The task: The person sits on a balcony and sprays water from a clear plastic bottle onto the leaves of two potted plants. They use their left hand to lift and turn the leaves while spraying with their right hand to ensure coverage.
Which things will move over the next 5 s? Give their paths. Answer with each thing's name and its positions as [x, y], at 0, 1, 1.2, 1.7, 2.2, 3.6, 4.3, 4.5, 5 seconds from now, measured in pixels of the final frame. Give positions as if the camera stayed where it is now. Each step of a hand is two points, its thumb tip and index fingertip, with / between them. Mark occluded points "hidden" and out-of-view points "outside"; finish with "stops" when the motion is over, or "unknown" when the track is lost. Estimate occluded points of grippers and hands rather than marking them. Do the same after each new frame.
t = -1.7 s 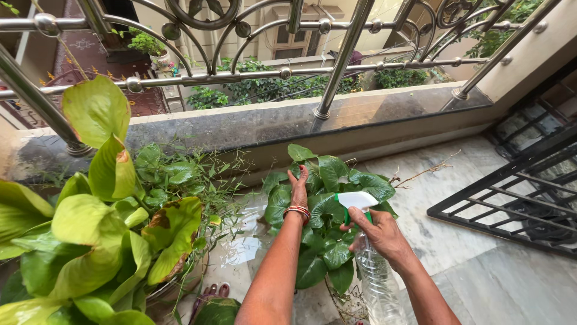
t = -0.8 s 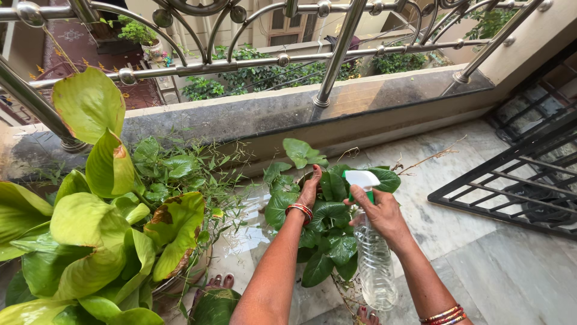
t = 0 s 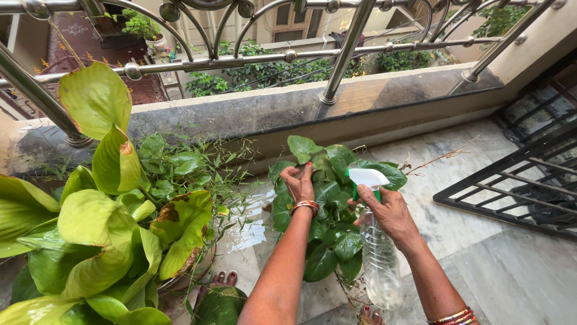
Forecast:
clear plastic spray bottle with white and green nozzle: [378, 240] [377, 244] [380, 242] [413, 251] [428, 262] [410, 288] [398, 288] [395, 287] [385, 286]
left hand: [309, 163]/[293, 167] [303, 153]/[304, 152] [308, 156]/[309, 159] [321, 171]/[302, 153] [318, 228]/[307, 201] outside/[388, 264] outside/[375, 265] [418, 324]/[373, 266] [412, 317]/[365, 267]
right hand: [362, 187]/[357, 193] [355, 193]/[351, 200] [361, 190]/[357, 200] [399, 194]/[394, 203] [414, 203]/[406, 213] [414, 240]/[398, 240] [384, 244]/[376, 241] [377, 244]/[372, 243] [362, 247]/[356, 244]

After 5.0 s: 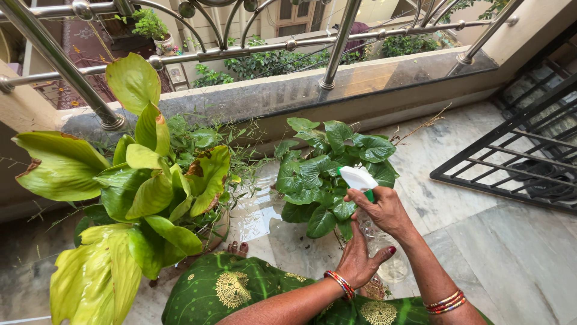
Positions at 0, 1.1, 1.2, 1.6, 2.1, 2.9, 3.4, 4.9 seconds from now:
clear plastic spray bottle with white and green nozzle: [373, 227] [380, 213] [379, 214] [385, 220] [400, 233] [395, 245] [393, 246] [385, 259]
left hand: [395, 249]/[357, 217] [397, 249]/[368, 213] [396, 250]/[367, 215] [397, 257]/[369, 219] [323, 193]/[325, 190] [312, 216]/[292, 210] [318, 211]/[318, 205] [331, 219]/[327, 198]
right hand: [352, 194]/[349, 195] [375, 170]/[371, 170] [376, 171]/[371, 173] [384, 176]/[379, 175] [391, 183]/[386, 186] [373, 201]/[369, 202] [369, 201]/[367, 203] [352, 222]/[352, 227]

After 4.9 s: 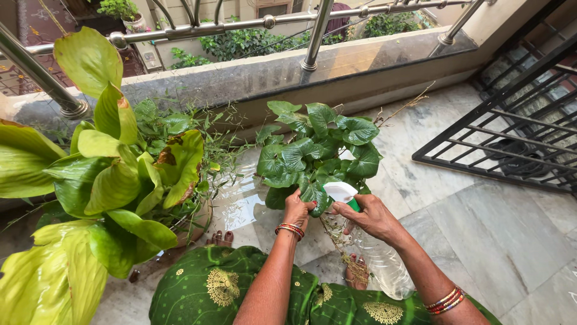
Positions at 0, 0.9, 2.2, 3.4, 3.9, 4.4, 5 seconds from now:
clear plastic spray bottle with white and green nozzle: [370, 242] [361, 239] [351, 231] [362, 237] [351, 228] [338, 223] [330, 220]
left hand: [316, 203]/[312, 182] [313, 205]/[312, 188] [299, 195]/[293, 190] [307, 193]/[305, 193] [283, 184]/[282, 182] [271, 172]/[270, 167] [282, 179]/[283, 183]
right hand: [336, 206]/[337, 211] [326, 201]/[330, 206] [316, 192]/[320, 193] [323, 200]/[328, 204] [321, 193]/[323, 197] [305, 188]/[310, 190] [297, 185]/[302, 187]

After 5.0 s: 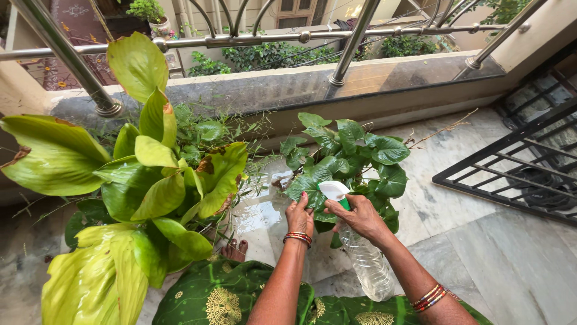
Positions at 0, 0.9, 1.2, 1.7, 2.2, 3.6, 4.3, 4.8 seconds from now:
clear plastic spray bottle with white and green nozzle: [360, 242] [354, 252] [364, 245] [387, 244] [388, 231] [370, 228] [365, 238] [361, 257]
left hand: [305, 194]/[305, 197] [304, 198]/[304, 201] [297, 194]/[287, 188] [312, 160]/[295, 155] [331, 169]/[325, 164] [320, 174]/[321, 171] [300, 218]/[292, 200] [310, 215]/[312, 209]
right hand: [328, 204]/[330, 205] [315, 221]/[322, 216] [330, 208]/[336, 209] [357, 202]/[358, 202] [362, 191]/[362, 191] [338, 191]/[344, 192] [333, 200]/[338, 202] [320, 238]/[325, 237]

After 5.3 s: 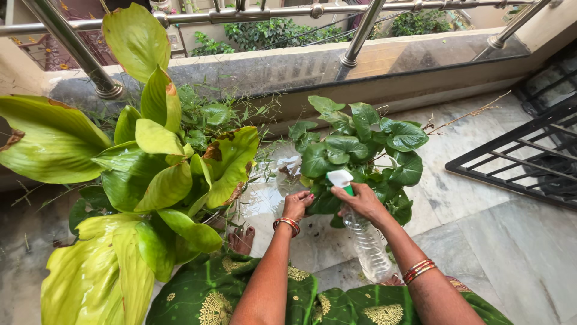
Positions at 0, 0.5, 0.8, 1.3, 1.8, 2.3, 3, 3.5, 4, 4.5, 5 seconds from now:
clear plastic spray bottle with white and green nozzle: [362, 229] [366, 238] [361, 245] [361, 246] [445, 244] [487, 252] [471, 244] [442, 231] [437, 228] [445, 233] [468, 235]
left hand: [313, 196]/[315, 194] [304, 195]/[306, 194] [304, 198]/[306, 196] [304, 198]/[305, 194] [304, 178]/[303, 174] [382, 170]/[375, 163] [372, 173]/[370, 170] [378, 169]/[377, 166] [377, 168]/[373, 164] [374, 168]/[372, 165] [382, 229]/[377, 219]
right hand: [334, 190]/[339, 194] [331, 206]/[331, 208] [321, 217]/[326, 218] [322, 212]/[328, 211] [426, 196]/[423, 194] [476, 196]/[462, 198] [452, 194]/[447, 202] [428, 186]/[423, 190] [417, 178]/[413, 183] [425, 185]/[421, 187] [450, 191]/[442, 196]

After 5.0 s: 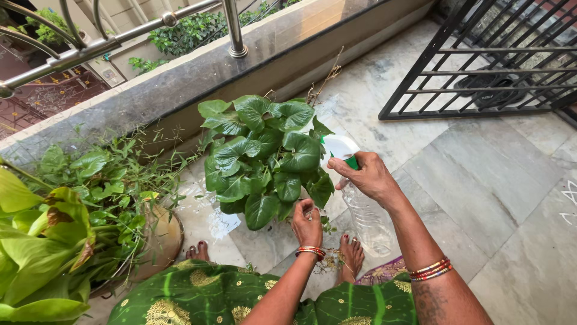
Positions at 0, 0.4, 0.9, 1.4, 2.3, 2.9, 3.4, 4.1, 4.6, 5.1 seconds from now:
clear plastic spray bottle with white and green nozzle: [363, 200] [376, 210] [369, 213] [356, 220] [357, 212] [367, 209] [373, 207] [360, 211] [344, 215] [345, 217]
left hand: [315, 210]/[310, 202] [324, 190]/[314, 187] [313, 178]/[314, 175] [300, 179]/[301, 174] [294, 187]/[293, 181] [297, 190]/[299, 186] [299, 174]/[305, 168] [274, 183]/[284, 169] [258, 185]/[273, 167] [265, 192]/[279, 174]
right hand: [332, 163]/[334, 168] [337, 176]/[351, 183] [329, 180]/[335, 186] [310, 185]/[321, 191] [316, 172]/[321, 173] [327, 172]/[333, 177] [337, 166]/[343, 172] [318, 174]/[328, 178] [299, 182]/[310, 185] [295, 190]/[307, 191]

